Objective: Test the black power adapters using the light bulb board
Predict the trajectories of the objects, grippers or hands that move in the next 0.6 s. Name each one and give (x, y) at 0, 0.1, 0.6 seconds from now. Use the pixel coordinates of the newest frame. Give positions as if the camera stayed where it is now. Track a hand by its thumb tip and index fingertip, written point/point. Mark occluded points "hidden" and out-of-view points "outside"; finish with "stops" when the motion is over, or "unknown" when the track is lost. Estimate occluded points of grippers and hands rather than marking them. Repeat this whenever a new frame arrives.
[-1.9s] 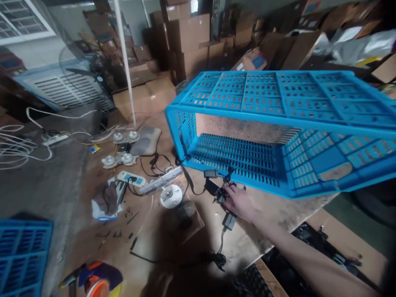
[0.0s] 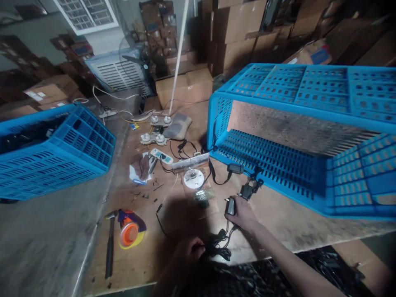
black power adapter with cord: (231, 206) (220, 208) (201, 206)
left hand: (202, 248)/(204, 249) (200, 249)/(202, 250) (194, 250)/(194, 257)
right hand: (230, 213)/(231, 196) (221, 215)/(217, 197) (204, 219)/(196, 199)

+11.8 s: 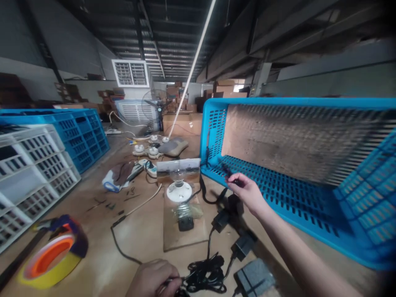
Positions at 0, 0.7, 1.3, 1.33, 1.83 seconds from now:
black power adapter with cord: (234, 203) (206, 214) (206, 213) (206, 213) (186, 230)
left hand: (177, 276)/(177, 286) (162, 252)/(162, 268) (168, 260)/(175, 266) (169, 263)/(176, 269) (172, 277)/(171, 293)
right hand: (227, 186)/(223, 186) (203, 241)/(192, 241) (213, 250)/(203, 248) (212, 244)/(201, 233) (193, 244)/(183, 214)

